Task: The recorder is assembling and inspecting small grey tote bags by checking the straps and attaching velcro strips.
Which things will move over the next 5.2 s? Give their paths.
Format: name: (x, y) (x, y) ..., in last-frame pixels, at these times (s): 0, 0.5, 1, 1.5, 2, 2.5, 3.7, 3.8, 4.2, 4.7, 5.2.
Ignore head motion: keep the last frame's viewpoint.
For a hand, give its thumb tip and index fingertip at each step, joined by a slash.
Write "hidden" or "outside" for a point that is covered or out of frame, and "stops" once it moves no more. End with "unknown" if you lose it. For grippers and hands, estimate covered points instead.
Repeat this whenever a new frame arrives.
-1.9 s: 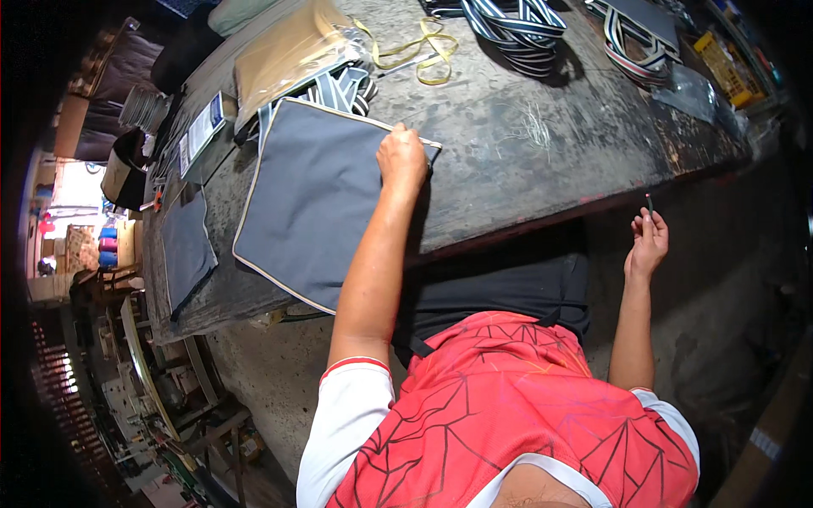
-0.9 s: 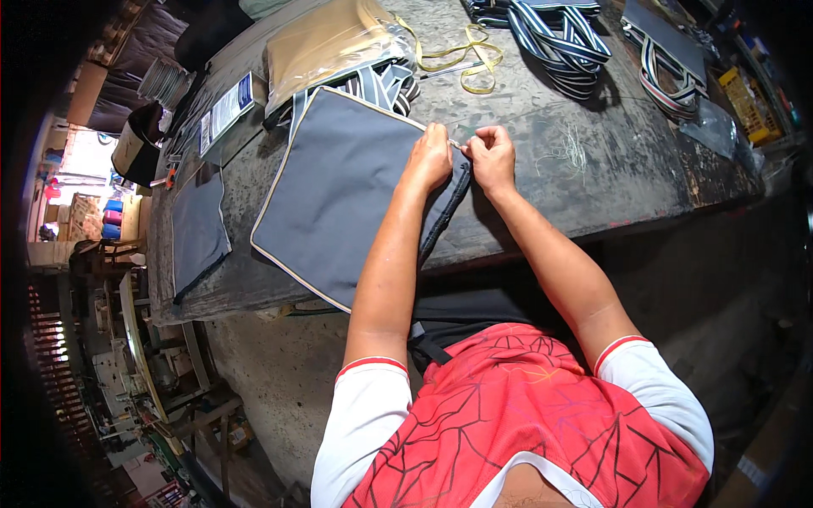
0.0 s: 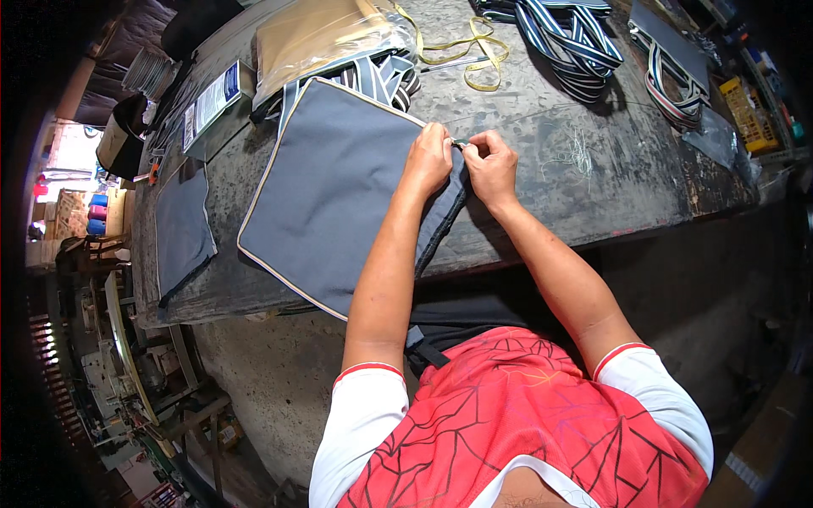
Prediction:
grey tote bag with beige piping: (338, 193) (340, 191) (346, 195) (351, 205) (351, 205) (351, 205) (351, 205) (351, 205) (351, 205) (351, 212) (344, 216)
small green thread snips: (462, 145) (485, 135) (546, 164) (657, 303) (625, 341) (663, 301) (652, 311) (650, 317) (663, 285) (595, 294) (363, 308)
left hand: (449, 139)/(445, 137) (443, 138)/(442, 138) (458, 147)/(458, 146) (476, 118)/(471, 121) (578, 176)/(582, 145) (320, 316)/(317, 315) (386, 227)/(382, 232) (347, 258)/(343, 265) (364, 334)/(349, 314) (362, 323)/(353, 328) (368, 322)/(357, 335)
right hand: (471, 145)/(473, 145) (483, 135)/(486, 133) (548, 170)/(554, 165) (655, 311)/(659, 309) (623, 342)/(629, 341) (652, 301)/(652, 303) (645, 313)/(646, 311) (644, 320)/(644, 319) (657, 292)/(657, 289) (655, 234)/(656, 227) (373, 304)/(375, 297)

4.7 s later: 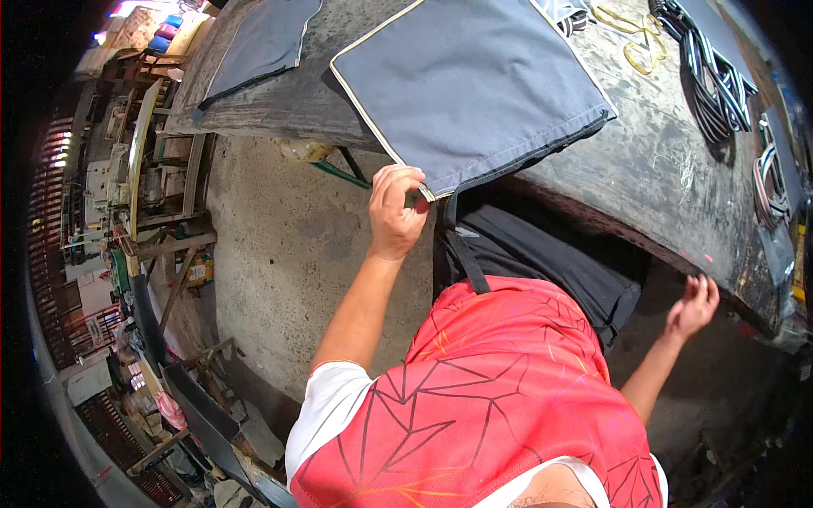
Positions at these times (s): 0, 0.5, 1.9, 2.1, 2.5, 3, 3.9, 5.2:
grey tote bag with beige piping: (470, 86) (462, 85) (459, 104) (459, 104) (458, 103) (458, 104) (458, 102) (481, 55)
small green thread snips: (628, 301) (447, 169) (444, 186) (440, 189) (436, 190) (444, 185) (448, 186) hidden
left hand: (425, 191)/(417, 188) (434, 191)/(419, 197) (437, 200)/(421, 205) (436, 203)/(421, 207) (438, 201)/(418, 208) (438, 198)/(417, 210) (437, 198)/(417, 208) (472, 86)/(463, 79)
right hand: (703, 282)/(706, 278) (462, 170)/(467, 165) (458, 186)/(464, 182) (455, 187)/(461, 183) (451, 188)/(456, 184) (459, 185)/(464, 181) (463, 186)/(467, 182) (634, 403)/(632, 402)

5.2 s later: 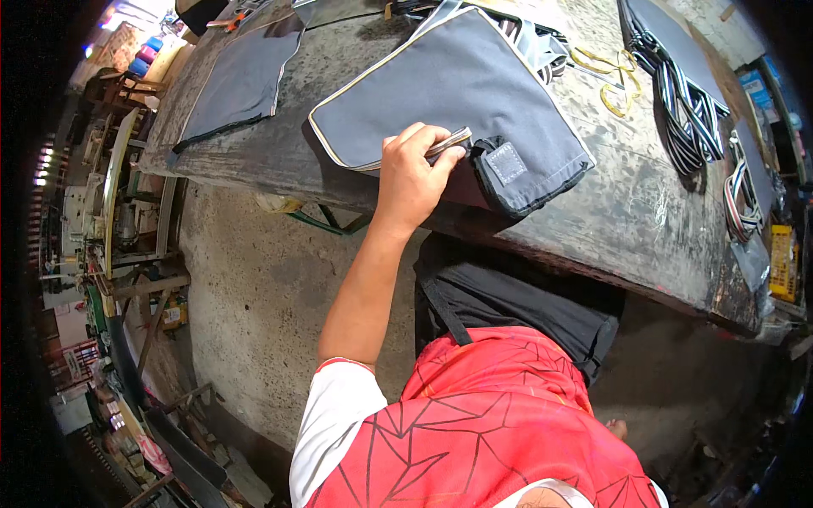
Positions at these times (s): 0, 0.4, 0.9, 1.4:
left hand: (456, 148)/(447, 141) (457, 134)/(448, 122) (446, 139)/(441, 121) (475, 134)/(470, 131)
right hand: (622, 419)/(620, 419) (630, 396)/(630, 394) (629, 396)/(631, 394) (633, 396)/(637, 395)

